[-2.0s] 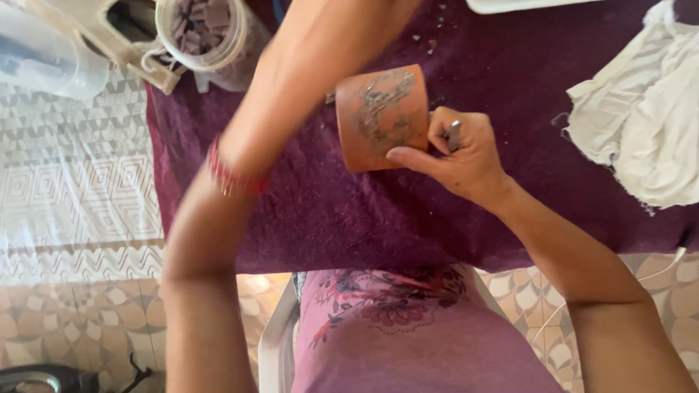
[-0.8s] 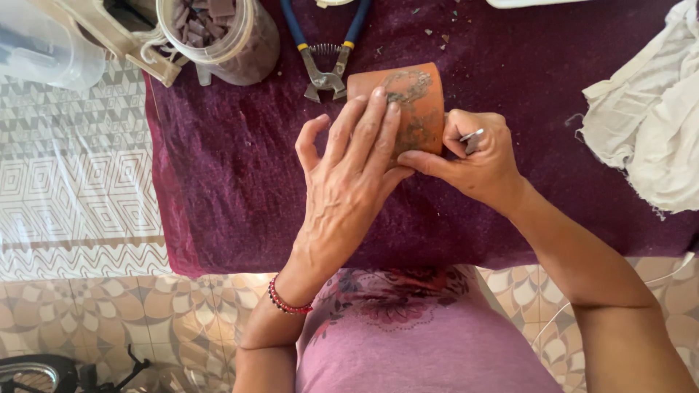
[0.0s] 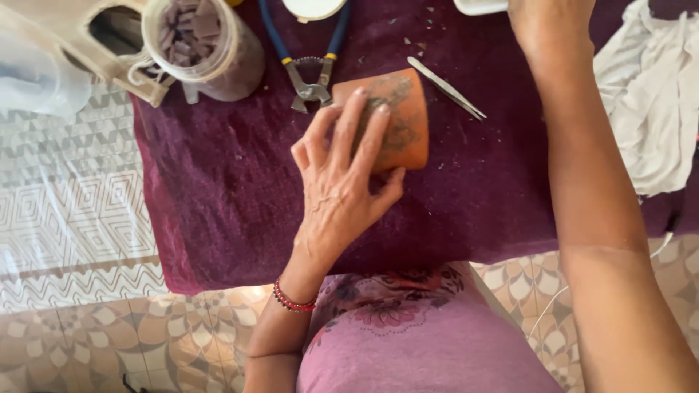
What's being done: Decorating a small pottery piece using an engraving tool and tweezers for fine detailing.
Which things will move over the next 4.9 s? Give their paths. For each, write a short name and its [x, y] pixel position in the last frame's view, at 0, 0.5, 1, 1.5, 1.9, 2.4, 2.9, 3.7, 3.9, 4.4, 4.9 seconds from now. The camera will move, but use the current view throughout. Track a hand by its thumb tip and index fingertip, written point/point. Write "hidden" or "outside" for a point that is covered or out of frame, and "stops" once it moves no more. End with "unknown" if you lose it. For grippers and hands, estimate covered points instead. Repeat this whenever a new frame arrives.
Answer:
flat metal engraving tool: hidden [398, 36] [357, 28] [358, 44] [356, 43] [356, 50] [356, 50] [360, 52] [366, 46] stops
left hand: [397, 167]/[382, 111] [391, 166]/[394, 136] [403, 161]/[398, 139] stops

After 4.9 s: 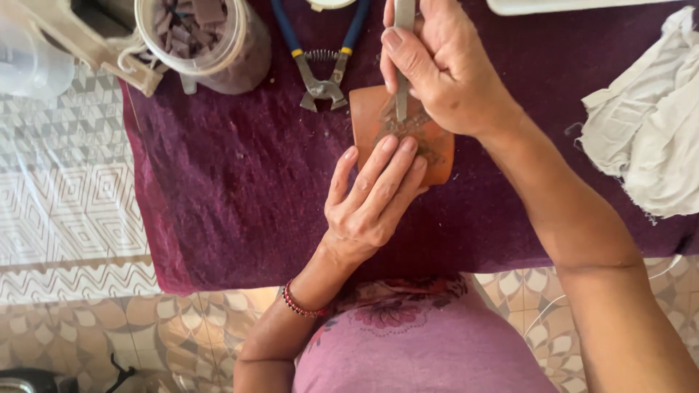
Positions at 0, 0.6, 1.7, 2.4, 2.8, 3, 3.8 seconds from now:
right hand: [384, 28]/[389, 29] [397, 5]/[394, 54] [389, 23]/[388, 42] [378, 46]/[384, 49] [377, 46]/[386, 48] [389, 32]/[389, 45] [381, 41]/[387, 47]

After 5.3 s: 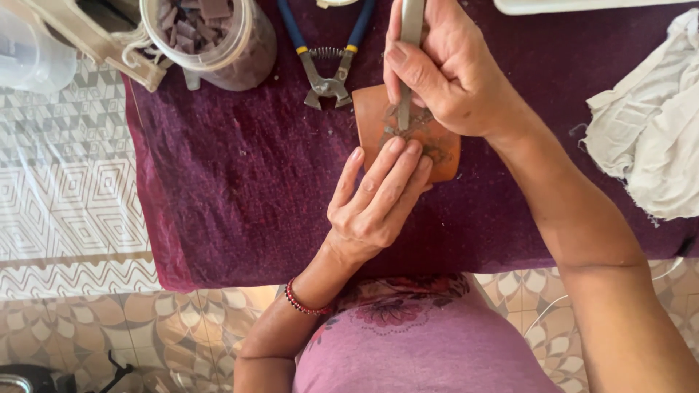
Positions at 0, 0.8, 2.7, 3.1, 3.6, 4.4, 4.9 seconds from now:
flat metal engraving tool: [407, 63] [419, 53] [422, 69] [417, 55] [420, 55] [419, 63] [429, 52]
left hand: [423, 176]/[428, 159] [401, 128]/[394, 131] unknown
right hand: [386, 48]/[395, 46] [407, 5]/[403, 52] [441, 2]/[413, 17] outside/[405, 44] outside/[409, 42] [425, 3]/[424, 12] [435, 3]/[440, 5]

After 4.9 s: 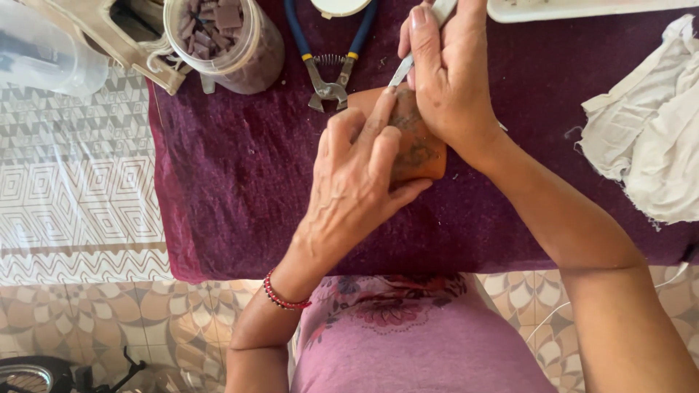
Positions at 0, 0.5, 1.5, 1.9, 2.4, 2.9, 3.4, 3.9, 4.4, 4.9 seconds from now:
flat metal engraving tool: [415, 52] [414, 53] [410, 54] [409, 55] [411, 52] [411, 52] [422, 27] [431, 16] [424, 25] [415, 46]
left hand: [423, 180]/[388, 146] [415, 194]/[379, 115] [371, 113]/[384, 107] [384, 105]/[374, 108] [367, 109]/[388, 104] [378, 104]/[367, 106] [366, 86]/[353, 90] [393, 81]/[407, 47] [370, 95]/[354, 89] [425, 184]/[377, 107]
right hand: [418, 7]/[424, 9] [414, 10]/[419, 8] [411, 7]/[419, 5] [412, 7]/[420, 9] [412, 6]/[420, 5] [412, 6]/[419, 8] [409, 7]/[418, 13] [412, 6]/[420, 10] [410, 3]/[420, 9] outside

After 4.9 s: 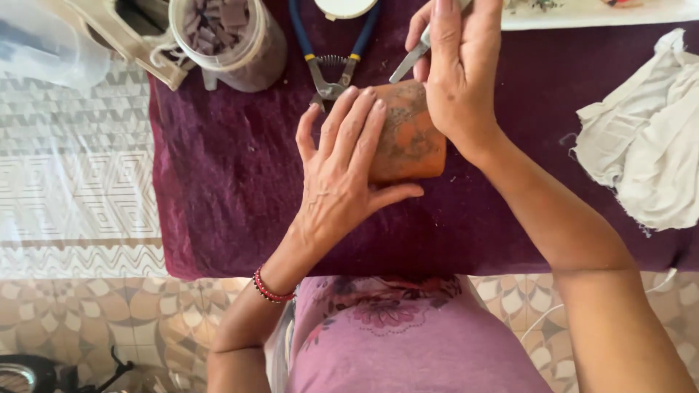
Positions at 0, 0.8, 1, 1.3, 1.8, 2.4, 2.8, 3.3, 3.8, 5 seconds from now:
flat metal engraving tool: [424, 46] [417, 50] [415, 50] [416, 49] [417, 48] [418, 47] [418, 47] [427, 35] [424, 57] [421, 62]
left hand: [428, 183]/[383, 105] [420, 170]/[421, 134] [407, 171]/[428, 141] [413, 179]/[433, 153] [411, 188]/[428, 164] [428, 172]/[403, 120] [424, 171]/[405, 142] [422, 170]/[404, 152] [389, 138]/[393, 130] [398, 129]/[397, 134]
right hand: outside outside/[418, 23] outside/[414, 34] outside/[413, 32] outside/[411, 41] outside/[413, 40] outside/[413, 42] outside/[427, 25] outside/[420, 45] [439, 4]/[417, 49]

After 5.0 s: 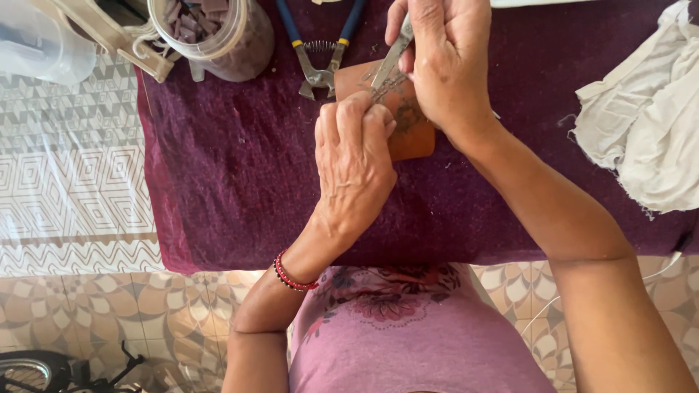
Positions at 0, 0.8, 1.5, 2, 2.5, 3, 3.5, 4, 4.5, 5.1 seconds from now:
flat metal engraving tool: [402, 42] [401, 41] [403, 62] [408, 46] [413, 31] [383, 47] [381, 55] [380, 52] [382, 49] [387, 47]
left hand: [382, 115]/[382, 119] [346, 102]/[352, 112] unknown
right hand: outside/[398, 29] outside/[399, 23] outside/[395, 1] outside outside/[404, 17] outside/[373, 55] [357, 11]/[354, 39] outside/[374, 61] outside/[365, 37] outside/[368, 14]

